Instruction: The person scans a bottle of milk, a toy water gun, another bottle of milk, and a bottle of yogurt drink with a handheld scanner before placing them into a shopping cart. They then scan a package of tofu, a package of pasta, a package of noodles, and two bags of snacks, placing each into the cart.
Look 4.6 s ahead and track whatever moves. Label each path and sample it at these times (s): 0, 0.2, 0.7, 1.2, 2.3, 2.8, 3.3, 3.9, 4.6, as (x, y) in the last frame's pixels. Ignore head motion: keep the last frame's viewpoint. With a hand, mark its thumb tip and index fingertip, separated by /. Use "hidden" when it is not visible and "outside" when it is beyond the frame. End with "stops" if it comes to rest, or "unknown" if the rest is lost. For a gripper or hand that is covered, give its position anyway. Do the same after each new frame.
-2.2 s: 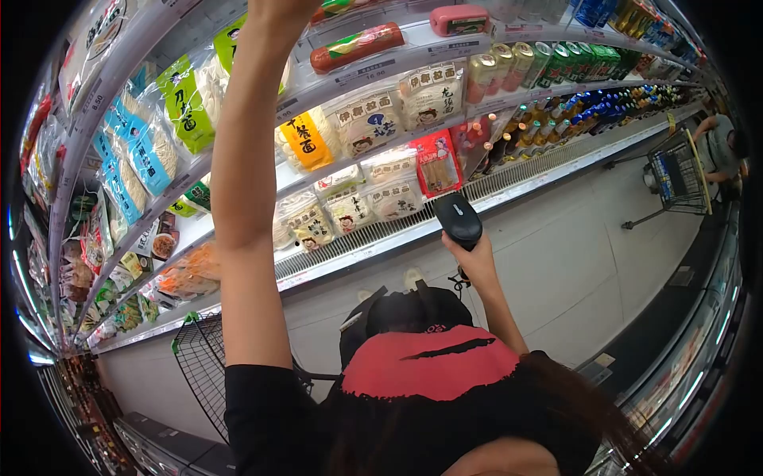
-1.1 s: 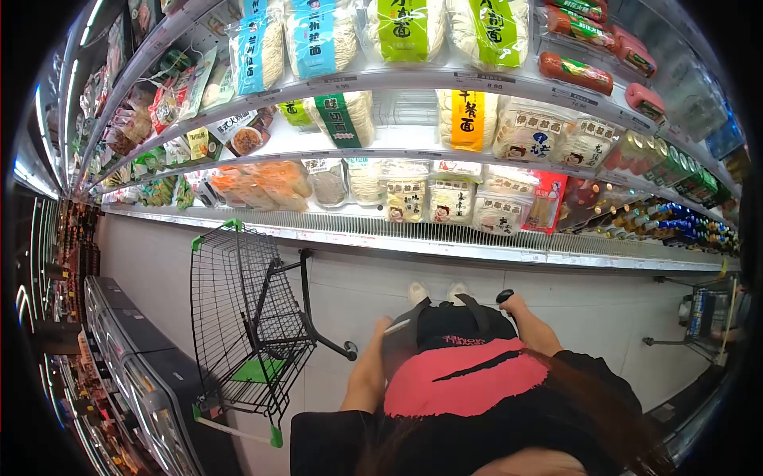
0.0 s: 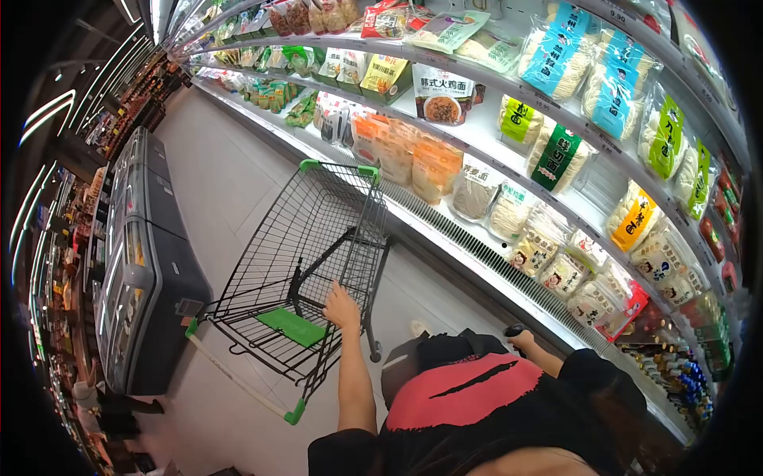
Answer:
black handheld barcode scanner: (514, 332) (486, 308) (386, 242) (279, 199) (251, 171) (246, 164) (285, 131) (324, 121) (318, 104)
black wire shopping cart with green trim: (304, 274) (283, 257) (266, 216) (258, 171) (238, 163) (242, 161) (239, 166) stops
red and clear noodle packet: (384, 18) (384, 18) (384, 18) (384, 18) (384, 18) (384, 18) (384, 18) (385, 20) (303, 54)
left hand: (344, 290)/(334, 283) (338, 286)/(333, 285) (310, 258)/(304, 250) (220, 152)/(219, 142) (157, 149)/(154, 142) (159, 123)/(161, 114) (180, 81)/(185, 69) (368, 24)/(362, 23) (282, 59)/(292, 53)
right hand: (507, 340)/(512, 343) (478, 316)/(488, 316) (384, 254)/(395, 243) (281, 207)/(284, 199) (249, 177)/(255, 173) (246, 171)/(251, 165) (277, 140)/(290, 135) (310, 127)/(328, 125) (304, 112)/(319, 107)

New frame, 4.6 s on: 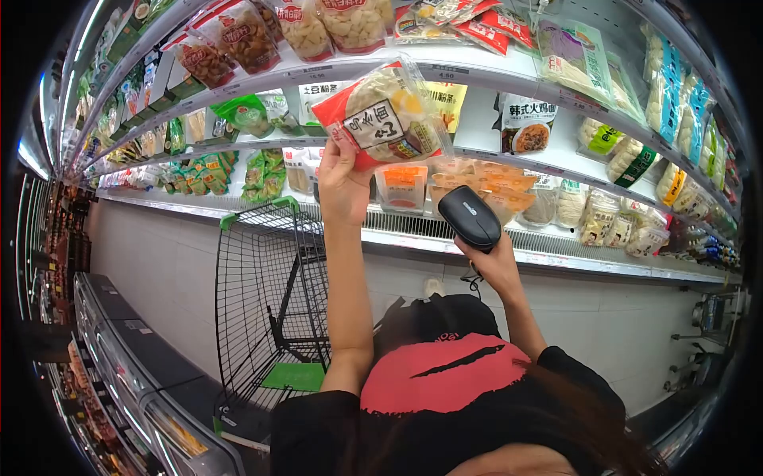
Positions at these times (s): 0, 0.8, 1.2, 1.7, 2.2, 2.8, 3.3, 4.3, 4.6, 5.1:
black handheld barcode scanner: (470, 218) (350, 254) (324, 243) (321, 261) (270, 299) (333, 251) (443, 235) (369, 254) (345, 257) (298, 262)
red and clear noodle packet: (381, 115) (297, 233) (303, 245) (259, 300) (317, 334) hidden hidden hidden hidden hidden
red and clear noodle packet: (453, 11) (453, 11) (453, 11) (453, 11) (453, 11) (453, 11) (451, 4) (300, 231) (311, 235) (289, 261)
left hand: (341, 142)/(353, 120) (304, 225)/(328, 216) (310, 241)/(327, 231) (262, 309)/(260, 312) (320, 341)/(320, 336) (281, 194)/(282, 188) (439, 26)/(435, 12) (279, 184)/(288, 182) (262, 214)/(264, 217) (243, 250)/(245, 252)
right hand: (456, 244)/(466, 220) (361, 283)/(356, 247) (339, 270)/(330, 233) (325, 281)/(320, 255) (282, 313)/(279, 295) (335, 276)/(341, 255) (432, 257)/(450, 238) (367, 281)/(369, 246) (350, 283)/(351, 253) (309, 282)/(305, 259)

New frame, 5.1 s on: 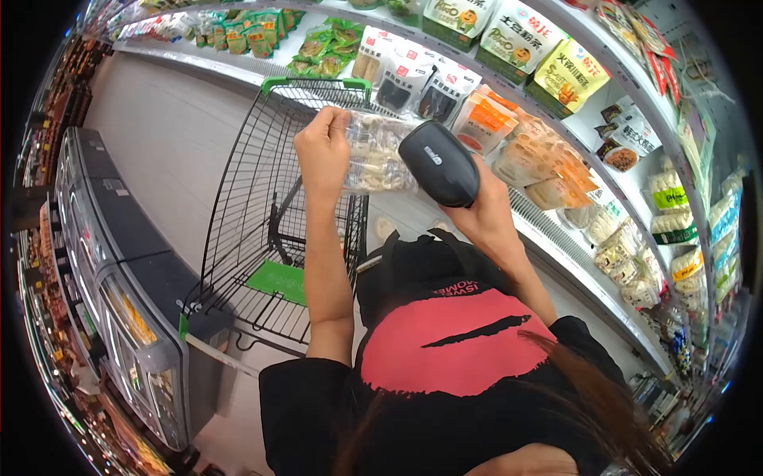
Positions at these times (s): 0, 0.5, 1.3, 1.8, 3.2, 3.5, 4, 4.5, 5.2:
black handheld barcode scanner: (439, 163) (408, 188) (468, 178) (530, 197) (522, 208) (542, 191) (511, 152) (439, 190) (368, 197)
red and clear noodle packet: (379, 152) (314, 230) hidden hidden hidden hidden hidden (336, 246) (336, 246)
red-trimmed pouch of white garlic cloves: outside outside outside outside outside (481, 16) (415, 75) (299, 184) (293, 240)
left hand: (345, 114)/(344, 118) (300, 224)/(300, 224) (439, 82)/(435, 72) outside outside outside/(430, 3) (382, 74)/(372, 85) (287, 192)/(284, 193) (298, 243)/(298, 245)
right hand: (441, 195)/(454, 164) (416, 212)/(424, 188) (471, 207)/(482, 184) (522, 218)/(536, 203) (515, 230)/(529, 209) (531, 216)/(546, 186) (498, 182)/(506, 149) (433, 216)/(438, 189) (370, 215)/(381, 198)

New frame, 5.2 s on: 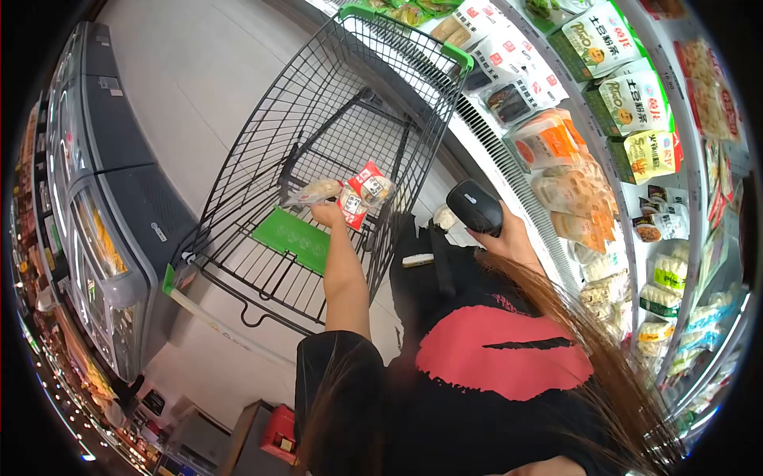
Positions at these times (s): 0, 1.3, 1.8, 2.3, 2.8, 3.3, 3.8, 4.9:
black handheld barcode scanner: (475, 207) (575, 225) (575, 226) (639, 251) (635, 237) (543, 232) (471, 212) (427, 231)
red-trimmed pouch of brown garlic cloves: hidden hidden hidden (716, 139) (672, 185) (369, 210) (297, 180) (318, 223)
right hand: (473, 229)/(486, 213) (564, 241)/(577, 224) (565, 245)/(577, 227) (623, 271)/(641, 245) (621, 265)/(627, 228) (533, 265)/(531, 233) (465, 239)/(468, 211) (432, 262)/(432, 225)

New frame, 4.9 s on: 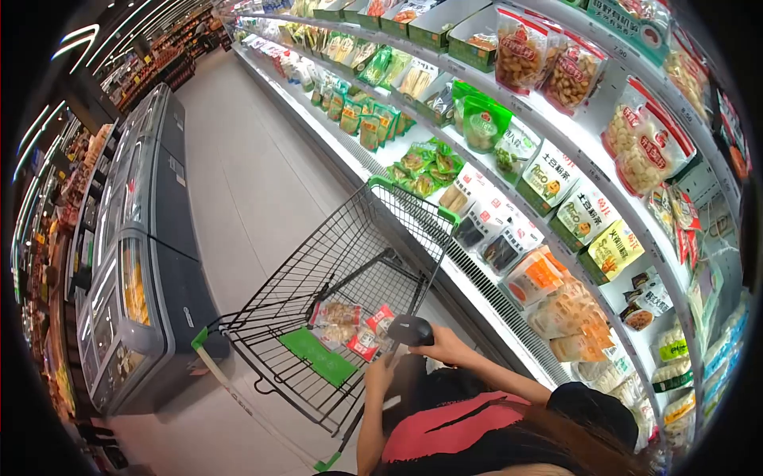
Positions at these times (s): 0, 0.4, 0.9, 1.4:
black handheld barcode scanner: (410, 331) (395, 289) (315, 232) (290, 169)
black wire shopping cart with green trim: (340, 297) (314, 256) (253, 193) (234, 142)
left hand: (398, 358)/(391, 353) (367, 327)/(361, 323) (319, 256)/(317, 259) (286, 201)/(284, 205)
right hand: (411, 350)/(415, 329) (392, 306)/(397, 289) (312, 246)/(322, 232) (287, 176)/(295, 171)

